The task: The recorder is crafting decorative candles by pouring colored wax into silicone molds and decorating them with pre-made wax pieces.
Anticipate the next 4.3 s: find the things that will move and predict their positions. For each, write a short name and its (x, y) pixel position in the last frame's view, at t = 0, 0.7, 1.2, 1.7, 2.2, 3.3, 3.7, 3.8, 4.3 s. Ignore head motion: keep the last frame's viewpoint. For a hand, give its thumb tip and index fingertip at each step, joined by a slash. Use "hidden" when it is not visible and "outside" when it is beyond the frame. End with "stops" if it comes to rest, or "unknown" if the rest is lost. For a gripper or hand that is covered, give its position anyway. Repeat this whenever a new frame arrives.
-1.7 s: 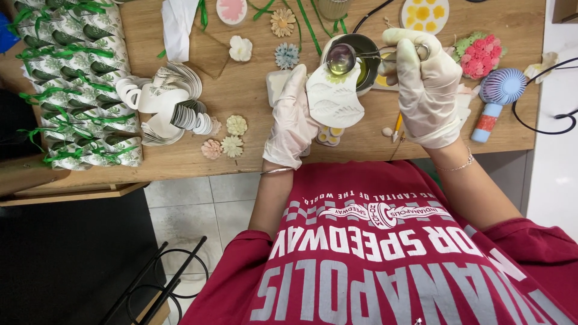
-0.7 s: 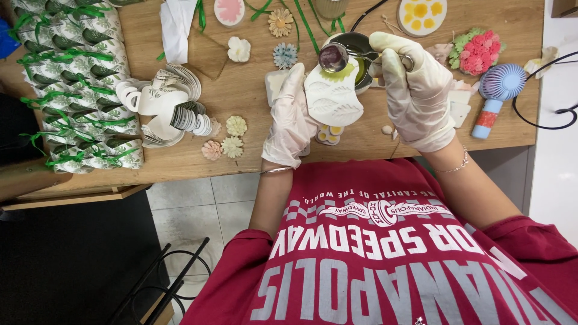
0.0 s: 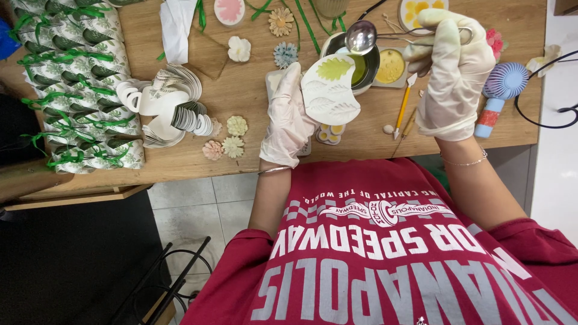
white silicone leaf mold: (329, 89) (309, 86) (313, 84) (321, 80) (323, 79) (326, 74) stops
metal spoon with wire handle: (377, 36) (358, 71) (371, 61) (370, 55) (354, 60) (375, 46) (382, 52) (382, 56) (381, 60)
left hand: (291, 69)/(315, 63) (265, 68)/(301, 62) (271, 65)/(304, 58) (280, 59)/(305, 52) (282, 57)/(300, 47) (284, 52)/(308, 46) (283, 51)/(313, 45) (283, 50)/(314, 44) (283, 48)/(310, 40)
right hand: (444, 26)/(427, 25) (383, 58)/(376, 55) (421, 36)/(407, 44) (438, 29)/(420, 39) (409, 35)/(392, 38) (450, 23)/(426, 31) (458, 29)/(433, 37) (454, 34)/(431, 41) (452, 41)/(429, 46)

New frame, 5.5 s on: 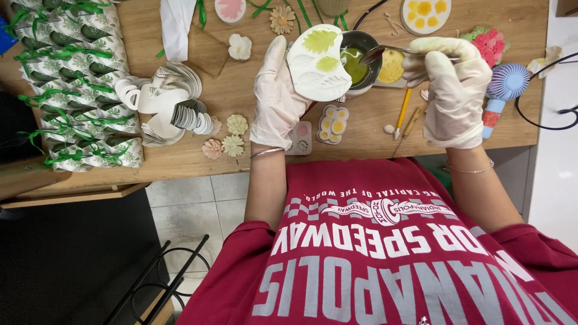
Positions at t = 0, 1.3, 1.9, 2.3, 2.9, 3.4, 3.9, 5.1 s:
metal spoon with wire handle: (385, 49) (358, 49) (383, 40) (353, 52) (366, 47) (378, 57) (378, 47) (359, 64)
right hand: (432, 56)/(421, 52) (411, 62)/(396, 59) (430, 56)/(416, 53) (399, 73)/(389, 69) (410, 67)/(398, 61) (403, 62)/(397, 53) (420, 76)/(410, 68) (396, 96)/(386, 84)

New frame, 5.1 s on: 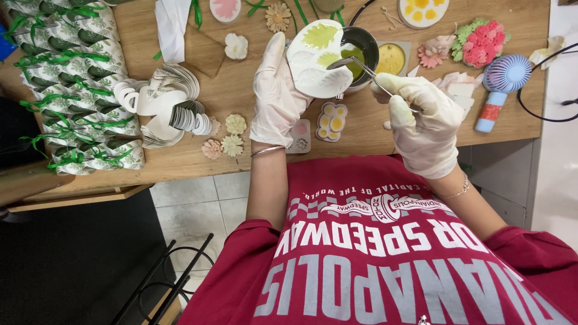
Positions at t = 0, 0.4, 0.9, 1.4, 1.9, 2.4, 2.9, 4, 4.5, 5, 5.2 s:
white silicone leaf mold: (318, 59) (319, 59) (319, 58) (319, 59) (314, 58) (302, 59) (307, 57) (317, 53) (316, 51) (320, 46) (323, 40)
metal spoon with wire handle: (356, 61) (355, 55) (362, 56) (374, 43) (367, 51) (357, 64) (369, 58) (360, 56) (353, 54) (384, 39) (395, 39)
left hand: (273, 38)/(311, 33) (275, 39)/(310, 32) (274, 38)/(310, 31) (275, 37)/(312, 32) (268, 38)/(304, 32) (255, 42)/(294, 34) (260, 40)/(299, 32) (271, 32)/(309, 27) (273, 31)/(304, 24) (276, 24)/(311, 19) (277, 17)/(312, 13)
right hand: (394, 93)/(385, 82) (389, 91)/(382, 85) (400, 90)/(388, 82) (404, 79)/(395, 73) (397, 61)/(389, 56) (385, 49)/(377, 47) (424, 35)/(405, 43) (431, 32)/(404, 41) (414, 43)/(394, 42) (465, 35)/(433, 31) (475, 42)/(445, 36)

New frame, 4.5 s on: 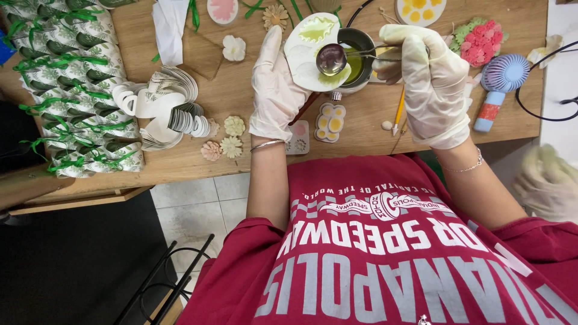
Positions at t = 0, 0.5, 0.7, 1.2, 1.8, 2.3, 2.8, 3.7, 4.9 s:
white silicone leaf mold: (313, 52) (318, 47) (321, 41) (321, 39) (323, 40) (330, 43) (335, 44) (339, 44) (341, 47)
metal spoon with wire handle: (350, 54) (380, 38) (392, 39) (377, 61) (376, 76) (376, 76) (376, 76) (376, 76) (401, 84)
small steel saucepan with wooden handle: (356, 62) (356, 62) (356, 62) (356, 62) (356, 62) (356, 62) (356, 62) (369, 69) (396, 80)
left hand: (270, 33)/(301, 25) (273, 26)/(309, 21) (274, 19)/(309, 14) (275, 17)/(314, 13) (279, 17)/(316, 13) (286, 18)/(323, 16) (293, 19)/(326, 16) (298, 17)/(336, 17) (298, 20)/(335, 19)
right hand: (410, 42)/(390, 41) (461, 33)/(430, 30) (472, 40)/(442, 34) (410, 66)/(404, 51) (397, 92)/(402, 70) (350, 104)/(344, 107) (337, 100)/(336, 101) (307, 120)/(301, 115) (350, 154)/(343, 148)

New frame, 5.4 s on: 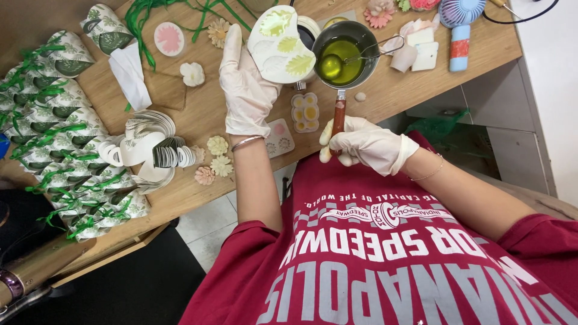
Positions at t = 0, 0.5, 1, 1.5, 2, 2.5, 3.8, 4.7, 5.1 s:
white silicone leaf mold: (280, 45) (282, 48) (287, 52) (304, 59) (312, 62) (313, 58) (307, 53) (308, 60) (289, 63)
metal spoon with wire handle: (356, 59) (371, 64) (359, 73) (357, 70) (347, 76) stops
small steel saucepan with wooden handle: (345, 56) (362, 62) (350, 77) (341, 84) (334, 84) stops
left hand: (229, 32)/(266, 19) (230, 36)/(268, 22) (238, 41)/(266, 30) (258, 44)/(278, 32) (269, 46)/(285, 33) (273, 39)/(291, 30) (261, 35)/(285, 26) (265, 44)/(281, 32) (242, 51)/(268, 36)
right hand: (334, 144)/(327, 140) (358, 142)/(351, 140) (355, 143)/(349, 143) (345, 146)/(339, 143) (373, 72)/(351, 76) (345, 58)/(344, 76) (359, 115)/(355, 97) (349, 50)/(339, 73) (350, 82)/(355, 84)

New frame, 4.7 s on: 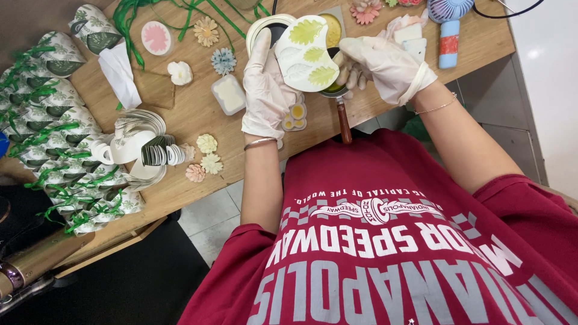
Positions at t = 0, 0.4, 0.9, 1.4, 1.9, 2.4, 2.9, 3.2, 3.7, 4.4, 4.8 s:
white silicone leaf mold: (305, 54) (285, 57) (273, 62) (277, 59) (282, 59) (289, 54) (296, 51) (298, 50) (298, 49) (297, 51) (297, 54)
metal spoon with wire handle: (344, 71) (344, 71) (327, 70) (324, 69) (332, 63) (304, 50) (270, 63) (262, 63) (265, 62) (344, 41) (336, 69)
left hand: (261, 39)/(277, 25) (237, 46)/(263, 30) (223, 54)/(241, 42) (228, 52)/(252, 34) (232, 50)/(255, 32) (243, 41)/(260, 23) (252, 35)/(278, 23) (255, 34)/(278, 23) (254, 32)/(282, 21) (251, 37)/(276, 24) (250, 41)/(268, 27)
right hand: (347, 43)/(337, 67) (349, 76)/(354, 78) (358, 53)/(361, 48) (349, 60)/(343, 55) (374, 55)/(365, 50) (417, 27)/(397, 30) (377, 51)/(364, 45) (369, 57)/(358, 47) (370, 58)/(360, 48) (438, 29)/(417, 26) (360, 62)/(353, 54)

